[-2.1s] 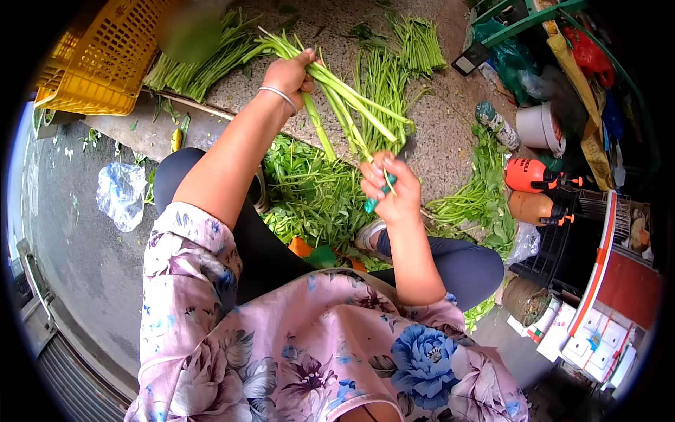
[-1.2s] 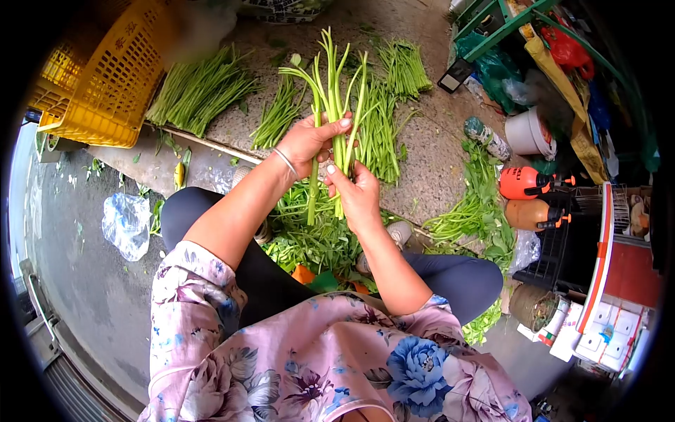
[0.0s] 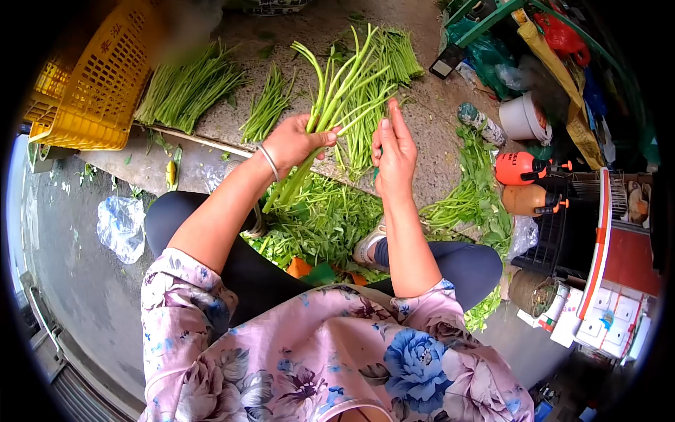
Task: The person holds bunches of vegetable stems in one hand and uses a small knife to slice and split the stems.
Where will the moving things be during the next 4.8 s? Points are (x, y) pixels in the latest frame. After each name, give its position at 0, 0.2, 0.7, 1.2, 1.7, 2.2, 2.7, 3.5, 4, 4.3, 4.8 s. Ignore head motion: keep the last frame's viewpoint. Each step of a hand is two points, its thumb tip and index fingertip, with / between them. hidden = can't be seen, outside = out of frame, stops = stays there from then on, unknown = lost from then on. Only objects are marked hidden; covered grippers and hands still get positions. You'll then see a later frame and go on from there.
small green-handled knife: (378, 167) (373, 165) (361, 162) (396, 160) (400, 165) (421, 145) (413, 182) (396, 174) (392, 168) (393, 175) (397, 163)
bunch of green vegetable stems: (322, 122) (321, 123) (323, 127) (327, 134) (330, 142) (329, 145) (327, 162) (340, 176) (335, 177) (335, 184) (330, 180)
left hand: (338, 133)/(337, 128) (335, 142)/(334, 138) (334, 142)/(333, 138) (333, 153)/(332, 152) (330, 164)/(328, 160) (327, 166)/(321, 161) (316, 170)/(311, 163) unknown
right hand: (386, 121)/(392, 105) (393, 117)/(401, 103) (359, 128)/(353, 117) (401, 129)/(398, 119) (400, 137)/(394, 127) (415, 152)/(420, 141) (411, 152)/(402, 144) (406, 173)/(377, 143) (404, 168)/(384, 130) (405, 175)/(376, 140) (414, 165)/(372, 134)

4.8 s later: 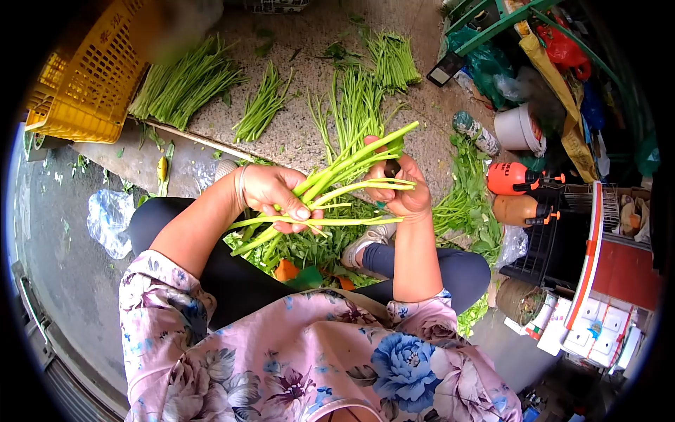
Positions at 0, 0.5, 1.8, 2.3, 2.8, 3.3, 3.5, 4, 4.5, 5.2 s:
small green-handled knife: (390, 174) (393, 172) (357, 199) (328, 198) (318, 229) (329, 221) (334, 218) (347, 209) (357, 154) (286, 166)
bunch of green vegetable stems: (322, 188) (319, 184) (300, 163) (272, 135) (303, 142) (330, 139) (321, 150) (303, 126) (285, 118) (230, 134)
left hand: (303, 221)/(313, 227) (310, 208)/(316, 213) (303, 181)/(304, 185) (275, 107)/(284, 108) (317, 129)/(318, 138) (341, 161)/(327, 163) (333, 159)/(329, 163) (320, 133)/(322, 127) (313, 121)/(310, 117) (262, 126)/(263, 128)
right hand: (407, 177)/(366, 142) (395, 166)/(377, 143) (371, 207)/(375, 205) (317, 155)/(304, 159) (312, 190)/(305, 193) (326, 186)/(324, 186) (321, 189)/(320, 187) (348, 169)/(336, 162) (375, 130)/(358, 126) (304, 141)/(287, 146)

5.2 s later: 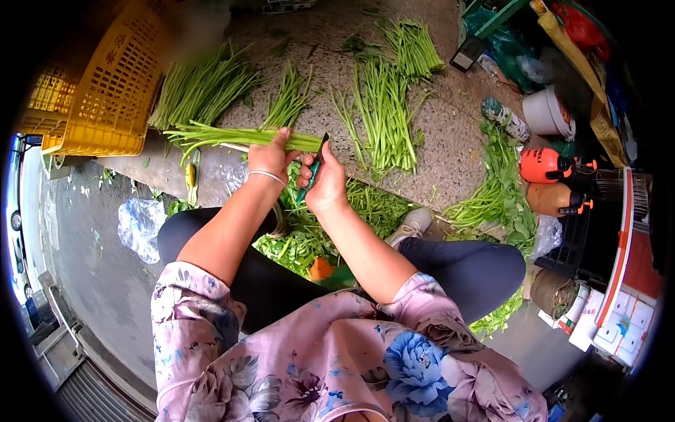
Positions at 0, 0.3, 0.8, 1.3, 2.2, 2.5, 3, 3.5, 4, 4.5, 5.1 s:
small green-handled knife: (313, 168) (304, 176) (310, 235) (326, 218) (421, 157) (409, 178) (397, 185) (380, 191) (382, 153) (391, 140) (401, 126)
bunch of green vegetable stems: (253, 138) (247, 143) (255, 120) (267, 92) (269, 93) hidden hidden hidden hidden hidden hidden
bunch of green vegetable stems: hidden hidden hidden hidden (406, 125) (405, 118) (374, 123) (344, 114) (353, 121) (352, 123) (347, 137)
left hand: (285, 129)/(286, 130) (284, 140)/(282, 140) (284, 145)/(278, 143) (261, 118)/(253, 105) (341, 150)/(343, 148) (382, 131)/(388, 134) (377, 129)/(377, 128) (348, 120)/(347, 119) (353, 129)/(359, 126) (346, 140)/(347, 139) (339, 149)/(337, 148)
right hand: (329, 141)/(312, 147) (315, 148)/(308, 162) (307, 222)/(308, 231) (335, 220)/(336, 217) (406, 146)/(405, 149) (396, 167)/(391, 162) (380, 172)/(375, 171) (362, 182)/(367, 185) (382, 145)/(382, 126) (390, 123)/(400, 105) (392, 122)/(399, 105)

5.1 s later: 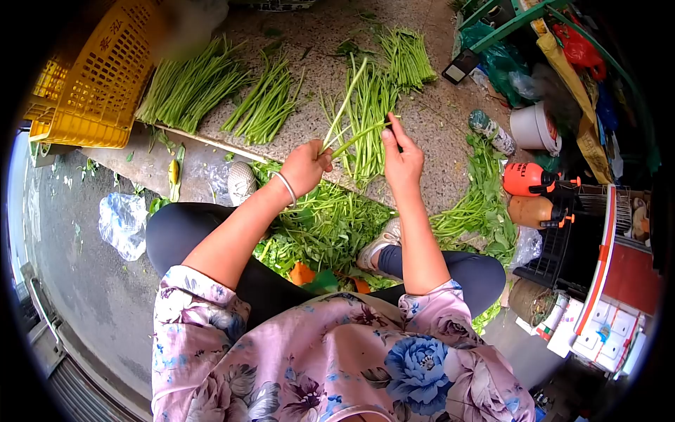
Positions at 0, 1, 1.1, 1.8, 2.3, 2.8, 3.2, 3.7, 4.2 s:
small green-handled knife: (392, 137) (405, 190) (397, 193) (360, 142) (348, 170) (363, 160) (376, 151) (347, 172) hidden
bunch of green vegetable stems: (337, 146) (338, 172) (338, 184) (276, 128) (300, 127) (316, 140) (312, 166) (281, 152) (273, 138)
left hand: (328, 157)/(326, 155) (315, 186)/(310, 183) (311, 198)/(308, 193) (296, 137)/(294, 135) (323, 133)/(322, 133) (335, 147)/(335, 147) (326, 170)/(331, 176) (293, 151)/(299, 155) (292, 126)/(292, 133)
right hand: (384, 133)/(391, 116) (401, 164)/(395, 155) (393, 167)/(383, 159) (354, 146)/(363, 151) (331, 164)/(333, 165) (358, 144)/(354, 130) (388, 127)/(366, 122) (337, 179)/(345, 171) (339, 150)/(344, 153)

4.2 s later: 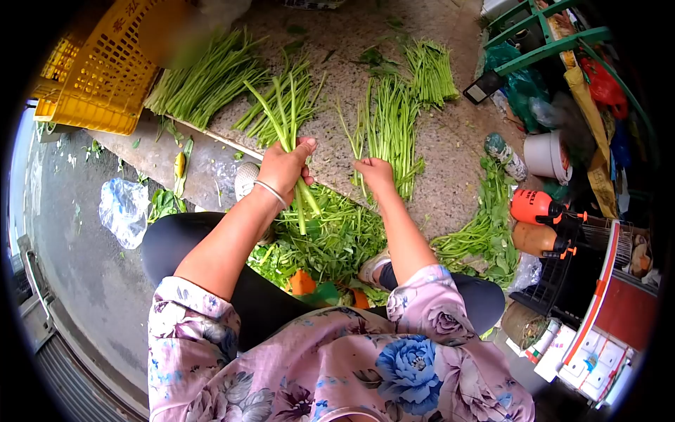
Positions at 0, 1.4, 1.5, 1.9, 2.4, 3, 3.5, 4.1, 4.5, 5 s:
small green-handled knife: hidden (412, 197) (414, 166) (393, 196) (370, 189) (370, 163) (370, 212) (386, 187) (405, 159) (396, 156)
bunch of green vegetable stems: (290, 150) (341, 162) (336, 166) (335, 175) (335, 175) (299, 147) (319, 152) (350, 168) (339, 174) (335, 173)
left hand: (311, 140)/(311, 147) (352, 182)/(349, 174) (349, 182)/(346, 177) (351, 192)/(349, 187) (335, 193)/(326, 186) (322, 149)/(315, 155) (345, 153)/(336, 153) (365, 171)/(368, 170) (354, 187)/(351, 179) (345, 187)/(344, 180)
right hand: (354, 163)/(358, 167) (411, 167)/(402, 155) (411, 172)/(409, 161) (403, 176)/(384, 171) (367, 189)/(362, 178) (372, 172)/(377, 173) (350, 205)/(355, 205) (401, 156)/(378, 145) (403, 160)/(416, 138) (397, 159)/(402, 142)

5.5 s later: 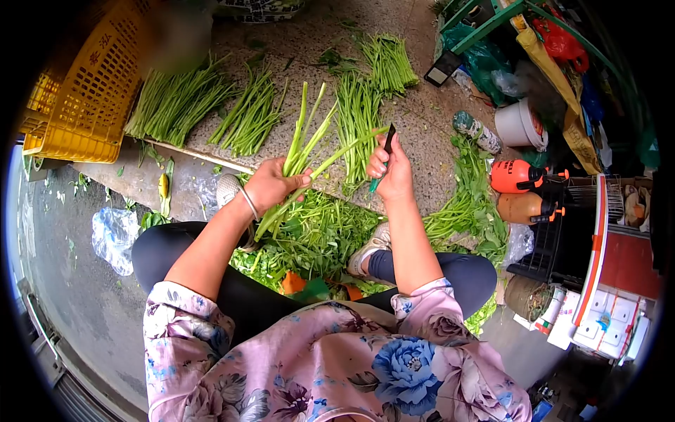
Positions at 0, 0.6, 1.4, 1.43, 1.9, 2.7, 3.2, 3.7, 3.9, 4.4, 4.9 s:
small green-handled knife: (384, 157) (331, 196) (374, 164) (378, 164) (367, 212) (375, 148) (385, 176) (384, 150) (385, 146) (372, 172) (394, 178)
bunch of green vegetable stems: (295, 169) (282, 162) (267, 144) (266, 143) (300, 146) (310, 157) (311, 170) (288, 153) (288, 149) (315, 149) (318, 137)
left hand: (310, 179)/(307, 175) (291, 148)/(295, 150) (283, 135)/(283, 136) (285, 134)/(284, 137) (324, 150)/(320, 149) (333, 170)/(325, 164) (314, 193)/(313, 187) (304, 159)/(302, 153) (302, 153)/(305, 150) (337, 151)/(331, 150) (332, 124)/(328, 122)
right hand: (398, 135)/(380, 133) (339, 195)/(339, 192) (370, 169)/(378, 166) (372, 168)/(378, 166) (357, 202)/(350, 201) (374, 152)/(374, 141) (378, 153)/(368, 148) (376, 153)/(383, 155) (375, 153)/(380, 156) (360, 171)/(367, 168) (384, 179)/(389, 181)

